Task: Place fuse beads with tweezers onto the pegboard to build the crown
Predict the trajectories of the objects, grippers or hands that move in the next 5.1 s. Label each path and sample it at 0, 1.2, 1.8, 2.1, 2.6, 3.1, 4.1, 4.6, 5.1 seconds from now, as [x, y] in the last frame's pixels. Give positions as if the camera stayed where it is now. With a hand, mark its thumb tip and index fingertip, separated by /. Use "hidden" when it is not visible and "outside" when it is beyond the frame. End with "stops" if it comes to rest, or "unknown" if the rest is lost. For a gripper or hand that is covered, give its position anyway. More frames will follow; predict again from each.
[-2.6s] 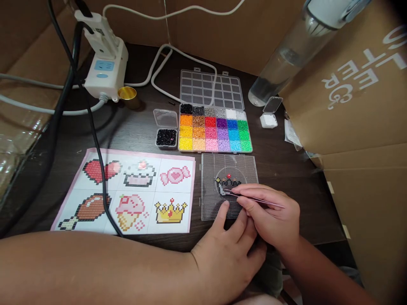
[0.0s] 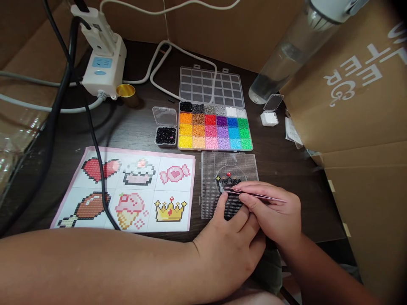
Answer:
pink tweezers: [256, 196] [256, 196] [256, 197] [256, 196] [256, 195] [261, 193] [290, 146] [293, 146] [297, 147]
left hand: [256, 252]/[263, 231] [258, 254]/[265, 232] [257, 254]/[264, 231] [257, 254]/[265, 231] [256, 253]/[264, 230] [258, 252]/[263, 229] [259, 272]/[276, 256] [257, 273]/[263, 262] [256, 267]/[269, 249]
right hand: [242, 194]/[238, 192] [241, 194]/[237, 194] [242, 193]/[237, 193] [241, 193]/[237, 193] [241, 193]/[236, 193] [249, 190]/[247, 188] [280, 143]/[276, 138] unknown

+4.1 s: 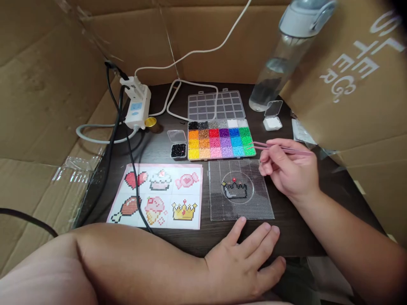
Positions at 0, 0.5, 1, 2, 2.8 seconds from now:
pink tweezers: [280, 148] [283, 149] [286, 149] [277, 150] [262, 152]
left hand: [268, 275]/[285, 260] [267, 275]/[276, 268] [264, 270]/[279, 253] stops

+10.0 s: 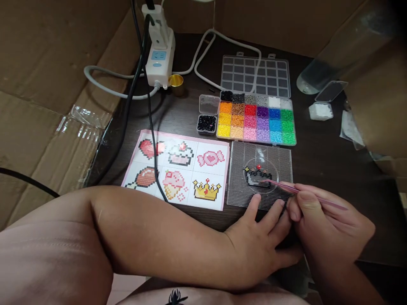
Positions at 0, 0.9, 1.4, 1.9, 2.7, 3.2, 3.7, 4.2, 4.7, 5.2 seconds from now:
pink tweezers: [304, 193] [299, 192] [313, 187] [326, 186] [338, 183] [331, 183] [331, 186] [327, 184] [323, 183] [320, 182]
right hand: [299, 191]/[291, 183] [294, 190]/[286, 183] [328, 186]/[319, 183] [337, 177]/[317, 178] [347, 173]/[323, 177] [334, 175]/[313, 178] [326, 177]/[311, 178] unknown

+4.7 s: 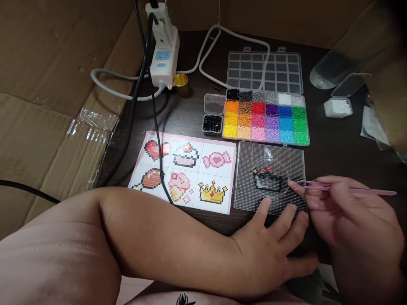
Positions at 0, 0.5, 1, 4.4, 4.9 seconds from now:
pink tweezers: [343, 187] [340, 186] [338, 186] [270, 93] [270, 92]
right hand: [337, 181]/[327, 182] [332, 178]/[322, 177] [333, 179]/[321, 179] [260, 87]/[258, 94] [260, 87]/[258, 95]

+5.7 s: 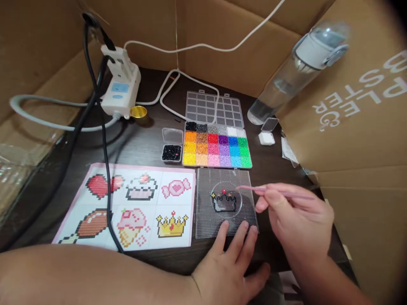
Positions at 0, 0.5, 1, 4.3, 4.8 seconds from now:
pink tweezers: [280, 194] [262, 214] [261, 215] [223, 135] [276, 161]
right hand: [266, 187]/[265, 189] [255, 211]/[254, 209] [252, 213]/[252, 209] [213, 131]/[213, 135] [265, 158]/[261, 159]

